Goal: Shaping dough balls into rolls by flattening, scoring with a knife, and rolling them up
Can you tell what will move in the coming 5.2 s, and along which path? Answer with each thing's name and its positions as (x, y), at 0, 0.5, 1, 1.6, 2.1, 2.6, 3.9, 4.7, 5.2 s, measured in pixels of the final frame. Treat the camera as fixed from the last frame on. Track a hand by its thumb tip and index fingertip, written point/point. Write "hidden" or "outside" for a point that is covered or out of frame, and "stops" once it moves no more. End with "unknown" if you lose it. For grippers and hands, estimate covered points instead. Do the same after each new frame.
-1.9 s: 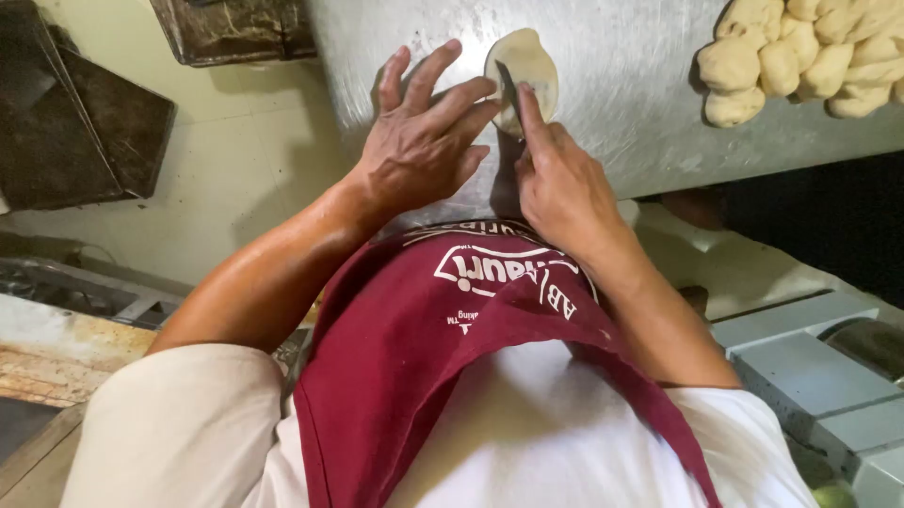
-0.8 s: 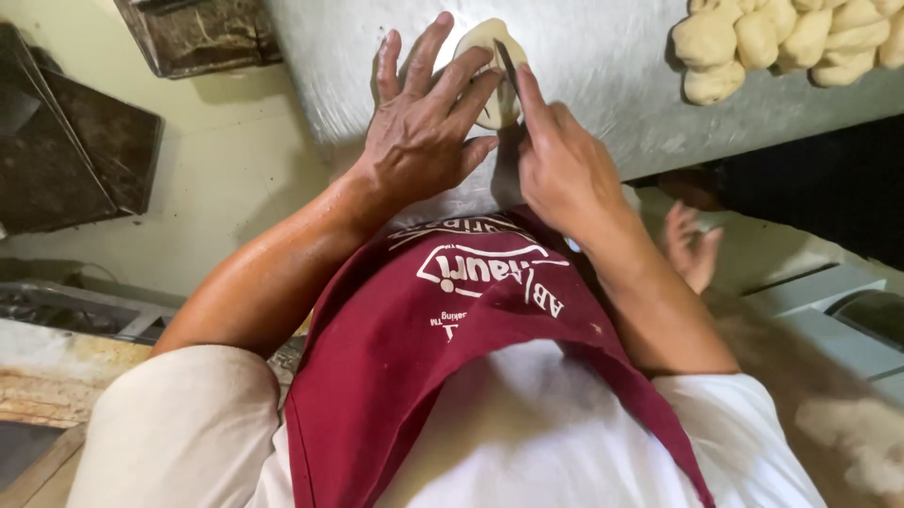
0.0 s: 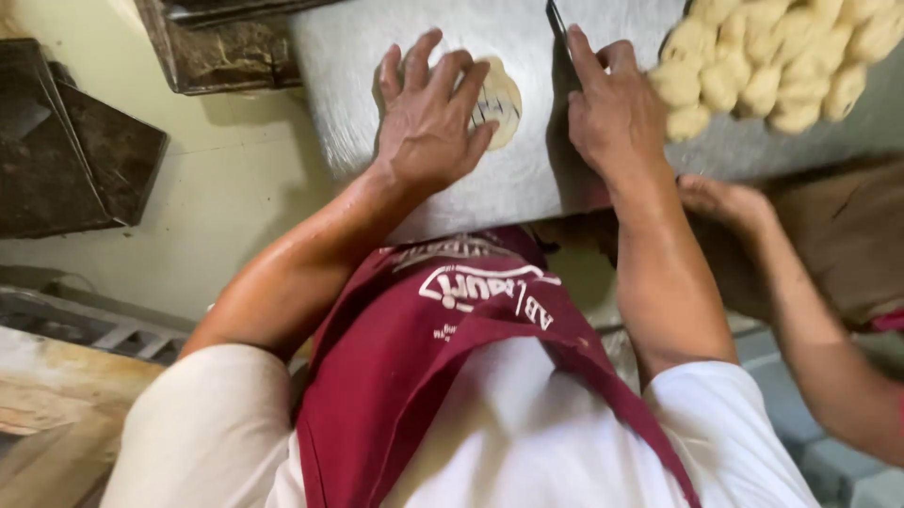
green-handled utility knife: (568, 49) (611, 77) stops
filled dough piece: (493, 103) (499, 131) (521, 183) (517, 179) (510, 176) (489, 176) outside hidden hidden
filled dough piece: hidden hidden hidden hidden hidden hidden hidden outside (489, 124)
left hand: (494, 124)/(482, 64) (513, 139)/(487, 103) (523, 172)/(508, 143) (512, 172)/(501, 133) (501, 170)/(498, 139) (464, 209)/(464, 137) (461, 82)/(461, 26) (501, 209)/(504, 173) (528, 183)/(522, 135)
right hand: (579, 94)/(578, 29) (499, 88)/(510, 94) (519, 134)/(520, 134) (512, 182)/(511, 141) (510, 169)/(504, 140) (504, 186)/(486, 136) outside outside (499, 99)/(489, 51)

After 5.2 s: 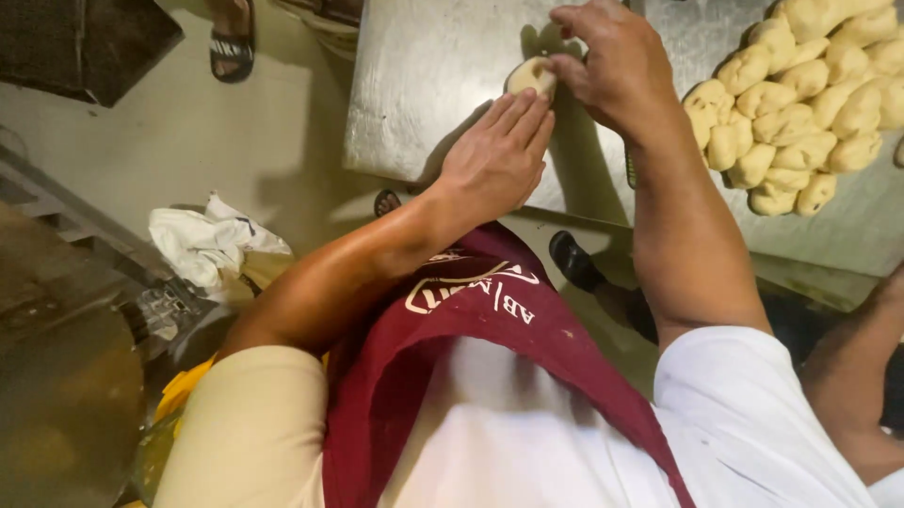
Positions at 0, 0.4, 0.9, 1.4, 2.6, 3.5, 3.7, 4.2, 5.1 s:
green-handled utility knife: (630, 162) (630, 162) (649, 69) (565, 164) (541, 131) (591, 142) (621, 76) (664, 95) (664, 95)
filled dough piece: (531, 80) (519, 94) (553, 79) (540, 89) (541, 90) (545, 89) (546, 92) (537, 97) (534, 146)
left hand: (543, 158)/(553, 111) (550, 180)/(553, 120) (565, 156)/(557, 66) (513, 160)/(512, 91) (518, 143)/(534, 85) (544, 143)/(559, 84) (543, 97)/(564, 52) (552, 93)/(531, 72) (537, 173)/(535, 99)
right hand: (547, 63)/(554, 13) (478, 27)/(492, 15) (654, 116)/(658, 79) (561, 185)/(581, 122) (535, 184)/(552, 123) (581, 196)/(600, 142) (624, 130)/(638, 70) (562, 72)/(550, 67) (550, 144)/(542, 111)

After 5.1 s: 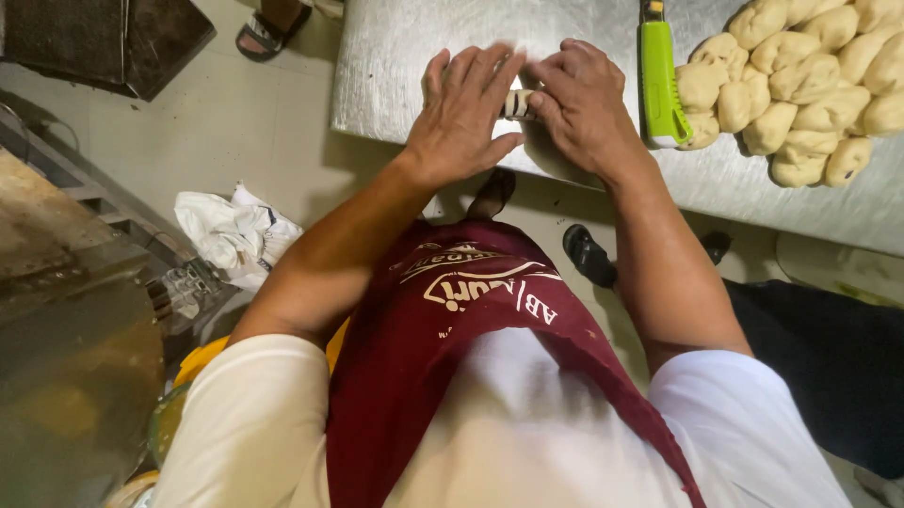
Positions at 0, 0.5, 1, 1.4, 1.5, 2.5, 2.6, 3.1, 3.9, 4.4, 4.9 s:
green-handled utility knife: (658, 63) (658, 63) (658, 63) (658, 63) (658, 63) (658, 63) (658, 63) (658, 63) (658, 63) (658, 63) (661, 29)
filled dough piece: (520, 104) (529, 100) (528, 89) (514, 71) (520, 70) hidden hidden hidden hidden hidden hidden
filled dough piece: hidden hidden hidden hidden hidden hidden hidden outside (506, 20) (521, 9) (531, 20)
left hand: (524, 135)/(519, 54) (516, 102)/(513, 80) (493, 70)/(510, 62) (501, 7)/outside outside outside outside outside (503, 93)/(528, 54) (536, 153)/(555, 70) (539, 153)/(546, 43)
right hand: (532, 97)/(526, 64) (529, 114)/(533, 82) (534, 104)/(543, 71) (527, 89)/(531, 70) (529, 88)/(521, 61) outside outside outside outside outside (662, 56)/(668, 32)

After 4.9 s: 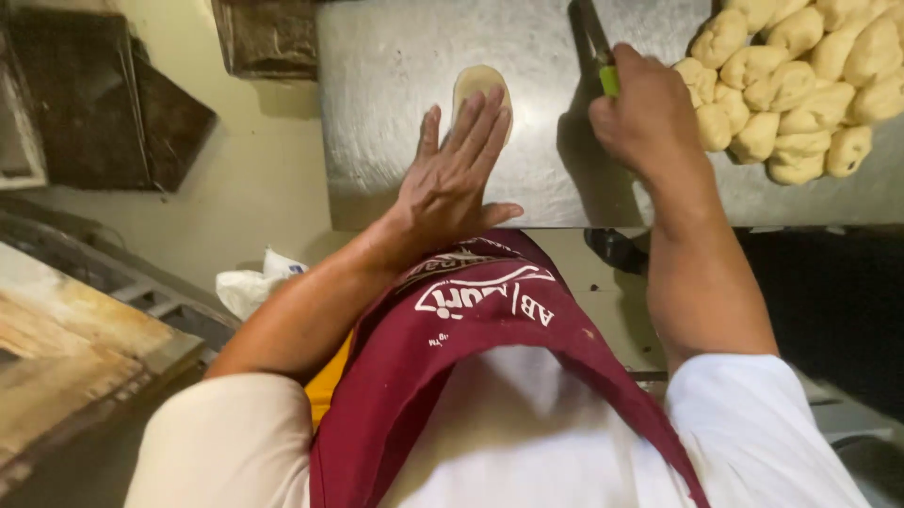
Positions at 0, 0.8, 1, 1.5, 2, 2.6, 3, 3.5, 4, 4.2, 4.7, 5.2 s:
green-handled utility knife: (607, 78) (521, 198) (512, 194) (473, 189) (481, 186) (490, 165) (500, 162) (574, 83) (607, 81) stops
filled dough piece: (482, 102) (484, 119) (485, 112) (486, 117) (484, 115) (479, 112) (481, 109) (485, 121) (479, 132) (473, 138) (496, 175) (492, 162)
left hand: (518, 213)/(500, 119) (481, 213)/(499, 134) (466, 221)/(494, 153) (431, 165)/(447, 127) (447, 168)/(460, 125) (465, 165)/(474, 117) (476, 164)/(484, 113) (475, 119)/(474, 80) (479, 137)/(474, 93) (478, 155)/(470, 127) (481, 186)/(478, 182) (478, 181)/(477, 156)
right hand: (613, 106)/(613, 82) (505, 184)/(539, 130) (493, 185)/(523, 124) (456, 202)/(470, 136) (469, 218)/(480, 156) (480, 190)/(494, 125) (491, 191)/(504, 129) (572, 107)/(576, 57) (489, 103)/(487, 99) (487, 116)/(488, 114) (498, 193)/(494, 172) (486, 190)/(491, 153)

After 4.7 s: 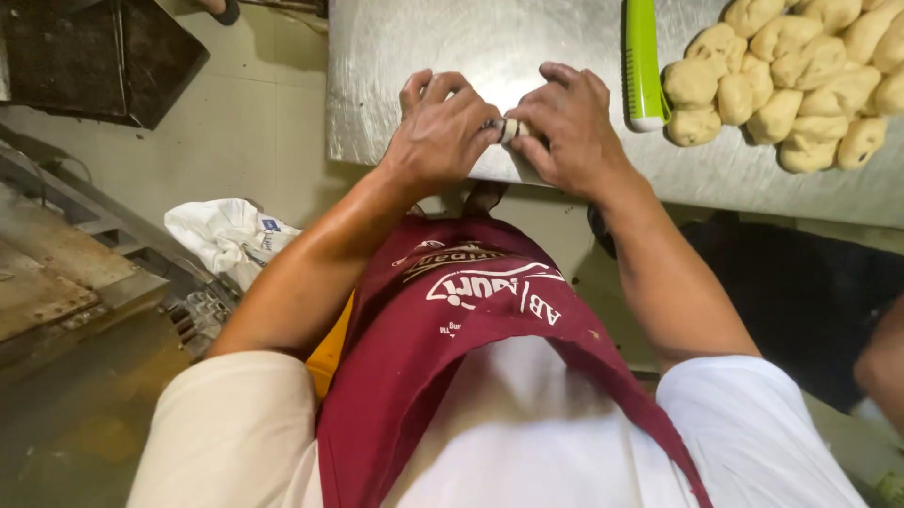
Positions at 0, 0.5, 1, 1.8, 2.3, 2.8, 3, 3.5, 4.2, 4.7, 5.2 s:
green-handled utility knife: (643, 49) (643, 49) (643, 49) (643, 49) (643, 49) (643, 49) (643, 49) (643, 49) (643, 49) (637, 19) (547, 132)
filled dough piece: (508, 130) (506, 115) (501, 119) (499, 104) outside outside hidden hidden hidden hidden hidden
filled dough piece: hidden hidden hidden hidden hidden hidden outside (621, 28) (510, 66) (534, 48) (532, 54)
left hand: (497, 127)/(492, 125) (493, 123)/(496, 96) (487, 139)/(496, 111) (477, 122)/(478, 42) (432, 85)/(435, 32) (437, 64)/(442, 16) (443, 75)/(448, 25) (498, 106)/(502, 78) (554, 151)/(552, 87) (569, 140)/(558, 43) (494, 112)/(505, 59)
right hand: (512, 140)/(511, 116) (500, 136)/(511, 94) (505, 147)/(509, 106) (509, 140)/(515, 72) outside outside outside (623, 32)/outside (454, 1)/outside (652, 55)/(662, 0) (552, 164)/(558, 73)

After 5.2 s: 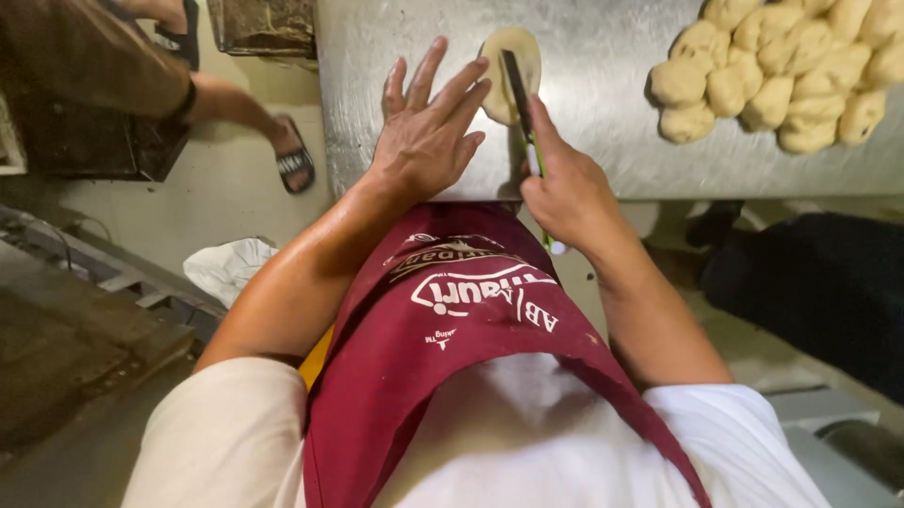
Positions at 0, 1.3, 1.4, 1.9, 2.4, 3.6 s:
green-handled utility knife: (533, 148) (534, 94) (540, 130) (597, 131) (630, 40) (630, 40)
filled dough piece: (508, 75) (501, 74) (499, 83) (512, 71) (500, 83) (518, 143)
left hand: (478, 134)/(482, 82) (514, 127)/(511, 61) (512, 126)/(508, 65) (524, 112)/(519, 56) (514, 65)/(499, 49) (512, 156)/(512, 132)
right hand: (540, 181)/(536, 92) (548, 175)/(545, 102) (556, 190)/(552, 121) (595, 172)/(600, 92) (512, 44)/(510, 37) (528, 159)/(524, 127)

